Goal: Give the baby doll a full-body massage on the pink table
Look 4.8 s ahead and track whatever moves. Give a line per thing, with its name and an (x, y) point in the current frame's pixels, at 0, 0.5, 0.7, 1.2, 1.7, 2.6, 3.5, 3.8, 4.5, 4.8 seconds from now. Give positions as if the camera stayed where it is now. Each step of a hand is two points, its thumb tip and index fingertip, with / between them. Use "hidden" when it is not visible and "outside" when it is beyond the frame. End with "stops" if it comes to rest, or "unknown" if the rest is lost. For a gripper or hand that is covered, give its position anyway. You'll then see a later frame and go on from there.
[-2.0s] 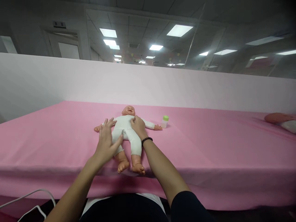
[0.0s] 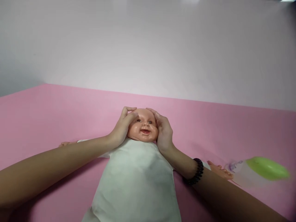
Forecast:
left hand: (136, 112)/(135, 110) (140, 116)/(135, 109) (142, 116)/(137, 107) (143, 117)/(141, 108) (141, 117)/(141, 108) (141, 116)/(141, 108) (138, 116)/(141, 108) (142, 116)/(141, 107) (142, 117)/(141, 107) (139, 116)/(140, 107)
right hand: (156, 113)/(147, 109) (151, 116)/(148, 110) (149, 119)/(148, 110) (149, 117)/(147, 110) stops

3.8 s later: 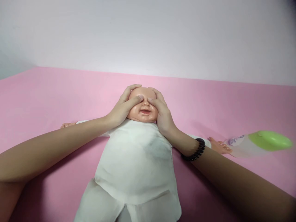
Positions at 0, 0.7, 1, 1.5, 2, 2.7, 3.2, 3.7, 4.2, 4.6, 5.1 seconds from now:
left hand: (142, 96)/(141, 87) (142, 97)/(141, 87) (139, 96)/(141, 87) (140, 96)/(141, 87) (141, 96)/(141, 87) (137, 95)/(139, 86) (146, 116)/(141, 83) (132, 122)/(139, 86) (137, 123)/(140, 85) stops
right hand: (149, 97)/(147, 90) (149, 96)/(148, 90) (152, 96)/(148, 90) (151, 97)/(148, 90) (149, 96)/(147, 90) (145, 99)/(146, 82) (142, 122)/(146, 82) (144, 119)/(146, 83) (143, 121)/(145, 83) (143, 120)/(145, 83) (144, 117)/(147, 83)

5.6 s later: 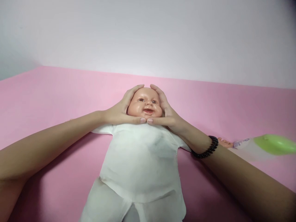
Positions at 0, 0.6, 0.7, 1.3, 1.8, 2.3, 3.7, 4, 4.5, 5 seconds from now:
baby oil bottle with green cap: (263, 147) (263, 147) (263, 147) (263, 147) (263, 147) (263, 147) (263, 147) (263, 147) (263, 147) (233, 197)
left hand: (143, 125)/(146, 85) (143, 125)/(146, 85) (143, 124)/(146, 85) (144, 125)/(146, 85) (143, 124)/(146, 85) (143, 123)/(146, 85) (140, 118)/(140, 91) (119, 128)/(124, 114) (115, 133)/(122, 121) (101, 167)/(178, 172)

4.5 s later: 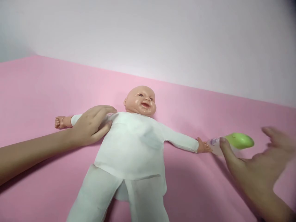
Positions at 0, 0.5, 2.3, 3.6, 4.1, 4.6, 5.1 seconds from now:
baby oil bottle with green cap: (230, 144) (202, 175) (177, 174) (220, 170) stops
left hand: (111, 125)/(118, 115) (103, 138)/(161, 150) (153, 128)/(191, 151) (163, 132)/(234, 191) (167, 135)/(235, 193) unknown
right hand: (217, 137)/(260, 124) (194, 174)/(201, 156) (185, 189)/(181, 168) (176, 209)/(152, 190) (168, 220)/(160, 178) (153, 187)/(134, 157) (149, 193)/(136, 142)

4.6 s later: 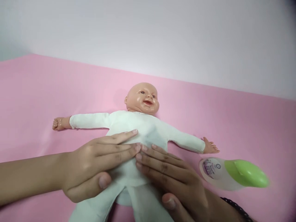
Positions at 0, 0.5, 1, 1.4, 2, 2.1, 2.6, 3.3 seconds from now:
right hand: (159, 196)/(136, 161) (154, 202)/(138, 144) (160, 159)/(150, 148) (152, 162)/(144, 133) (158, 164)/(143, 149) (155, 166)/(140, 145) (154, 153)/(151, 131) (149, 161)/(144, 131)

